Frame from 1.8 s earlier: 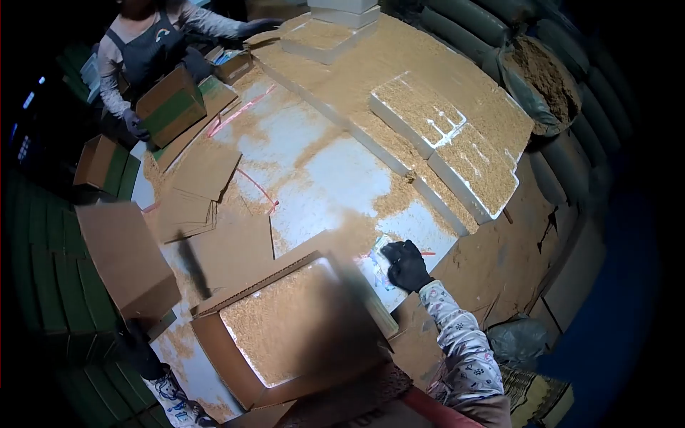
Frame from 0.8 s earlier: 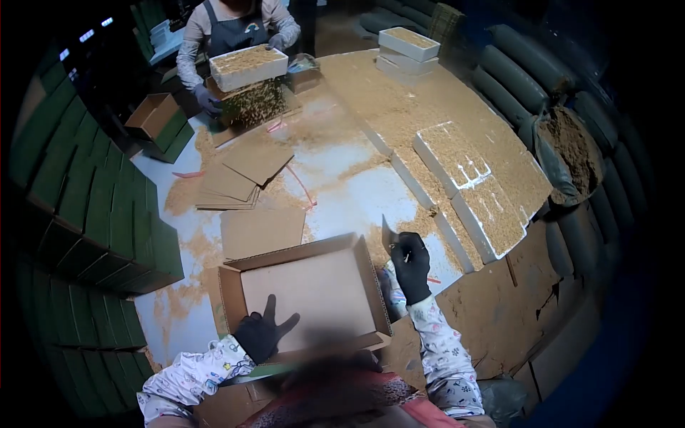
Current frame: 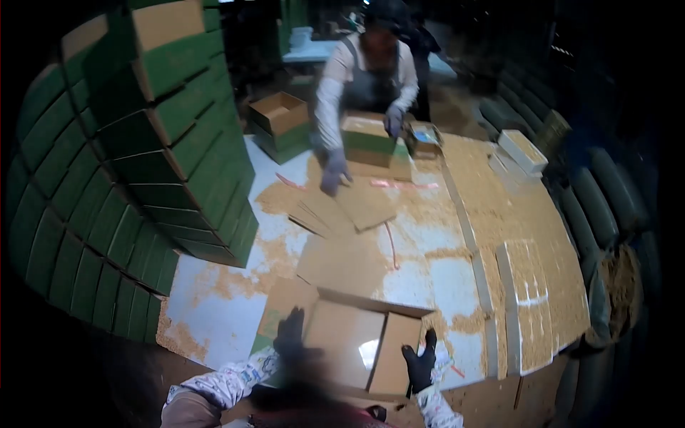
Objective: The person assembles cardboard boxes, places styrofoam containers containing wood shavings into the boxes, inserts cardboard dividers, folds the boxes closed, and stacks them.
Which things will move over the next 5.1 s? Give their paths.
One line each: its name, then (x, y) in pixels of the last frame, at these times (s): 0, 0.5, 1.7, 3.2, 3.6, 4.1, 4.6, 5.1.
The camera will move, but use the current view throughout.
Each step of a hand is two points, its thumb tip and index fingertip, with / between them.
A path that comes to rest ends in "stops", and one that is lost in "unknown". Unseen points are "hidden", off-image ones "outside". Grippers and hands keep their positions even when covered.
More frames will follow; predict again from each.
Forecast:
green and brown cardboard box: (359, 345) (334, 199) hidden (136, 23) (136, 23) (136, 23) hidden hidden
green and brown cardboard box: (276, 310) (276, 310) (276, 310) (341, 386) (330, 388) (311, 338) (367, 339) (362, 328)
left hand: (323, 353)/(309, 321) (148, 212)/(158, 187) (241, 304)/(236, 287) (326, 402)/(325, 367) (311, 374)/(320, 347) (270, 337)/(278, 320) (299, 316)/(306, 298) (302, 310)/(309, 299)
right hand: (401, 348)/(417, 332) (384, 250)/(392, 227) (343, 290)/(351, 279) (416, 353)/(419, 341) (350, 332)/(348, 320) (354, 365)/(358, 348) (480, 365)/(491, 355) (531, 365)/(532, 365)

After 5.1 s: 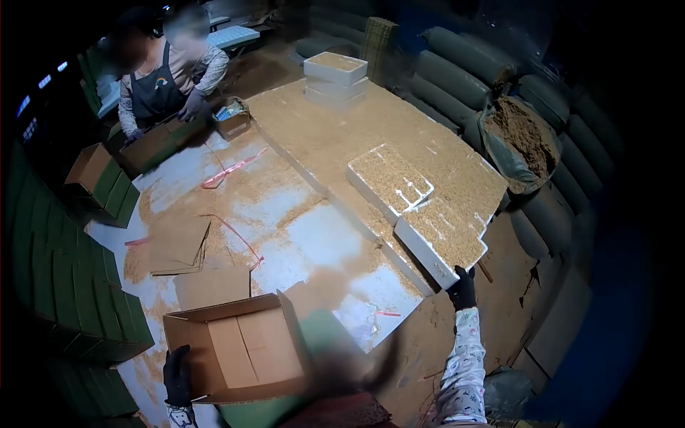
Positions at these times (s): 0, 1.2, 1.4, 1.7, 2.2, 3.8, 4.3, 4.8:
green and brown cardboard box: (238, 351) (260, 364) (260, 364) (261, 364) (266, 368) (263, 359) (234, 344) hidden
styrofoam tray of wood shavings: (441, 238) (257, 356) (266, 354) (266, 356) (266, 356) hidden hidden hidden
cardboard divider sheet: (214, 287) (214, 287) (214, 287) (217, 299) (210, 288) (268, 362) (227, 351) hidden
small printed card: hidden hidden hidden hidden (350, 305) (257, 345) (235, 344) hidden
left hand: (185, 365)/(184, 350) (206, 377)/(185, 354) (179, 336)/(167, 320) (204, 317)/(189, 316) (180, 308)/(175, 306) (260, 388)/(253, 357) (201, 387)/(203, 369) unknown
right hand: (460, 266)/(461, 263) (325, 361)/(310, 319) (313, 352)/(304, 321) (305, 342)/(293, 322) (352, 314)/(357, 307) (296, 360)/(267, 349) (274, 337)/(267, 316) (40, 151)/(32, 115)

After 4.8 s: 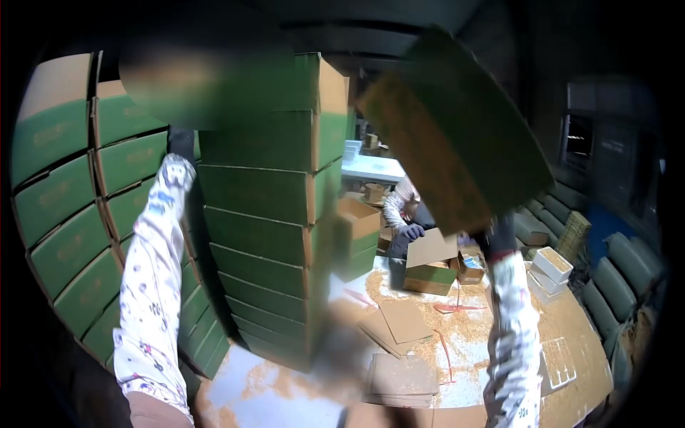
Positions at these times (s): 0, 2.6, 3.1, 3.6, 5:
green and brown cardboard box: (455, 134) hidden hidden (291, 71) (291, 71)
green and brown cardboard box: (412, 417) (412, 417) outside (475, 424) outside
left hand: (193, 113)/(188, 107) (241, 235)/(238, 213) outside outside outside/(466, 424)
right hand: (471, 219)/(484, 192) outside outside/(496, 427) (518, 415)/(506, 419) (490, 394)/(492, 385)

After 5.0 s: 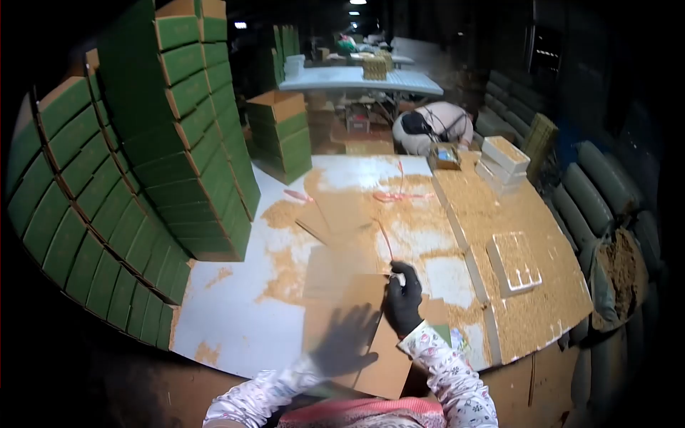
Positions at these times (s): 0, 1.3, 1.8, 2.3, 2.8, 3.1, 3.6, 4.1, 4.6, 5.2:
green and brown cardboard box: (359, 342) (376, 334) (392, 330) (387, 334) (368, 374) (383, 343) (387, 339) (382, 341) stops
styrofoam tray of wood shavings: (515, 262) hidden (513, 257) (433, 244) (400, 316) (392, 327) (390, 322) (390, 322) (390, 322) hidden
cardboard divider sheet: (340, 267) (340, 267) (340, 267) (340, 267) (340, 267) (340, 267) (345, 269) (342, 274) (337, 277) (392, 327)
small printed card: hidden hidden hidden hidden hidden hidden hidden (454, 338) (468, 331) (465, 331)
left hand: (367, 348)/(370, 316) (344, 318)/(345, 303) (340, 319)/(349, 304) (345, 310)/(347, 291) (327, 297)/(341, 286) (342, 321)/(347, 292) (331, 271)/(334, 264) (330, 269)/(323, 249) (316, 262)/(310, 254) (362, 362)/(370, 358)
right hand: (396, 281)/(397, 269) (469, 261)/(470, 259) (517, 275)/(513, 278) (481, 273)/(477, 257) (450, 344)/(454, 310) (441, 354)/(445, 327) (449, 321)/(449, 309) (454, 352)/(454, 341) (457, 337)/(466, 333) (460, 338)/(464, 336)

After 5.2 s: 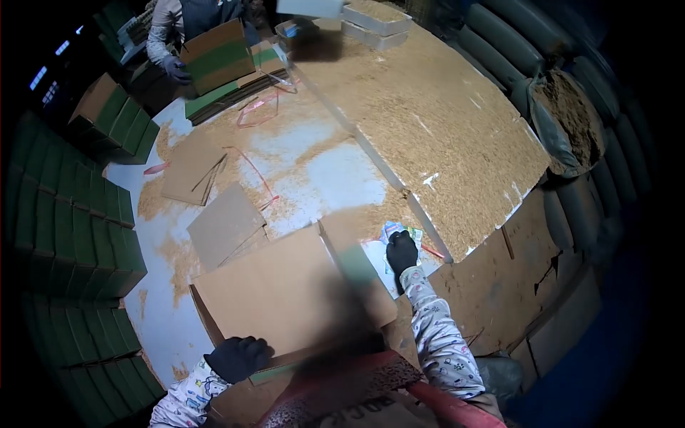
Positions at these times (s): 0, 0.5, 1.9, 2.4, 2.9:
green and brown cardboard box: (289, 310) (289, 310) (176, 360) (156, 343) (156, 343)
green and brown cardboard box: hidden hidden (275, 310) (266, 317) (257, 325)
cardboard divider sheet: (273, 300) (263, 302) hidden (161, 343) (161, 343)
small printed card: (393, 231) (292, 295) hidden hidden hidden
left hand: (259, 358)/(265, 351) (256, 359)/(261, 338) (188, 397)/(187, 387) (229, 352)/(227, 345) (196, 347)/(178, 340)
right hand: (390, 243)/(394, 238) (314, 306)/(311, 304) (190, 343)/(198, 310) (295, 266)/(302, 246) (391, 275)/(372, 283)

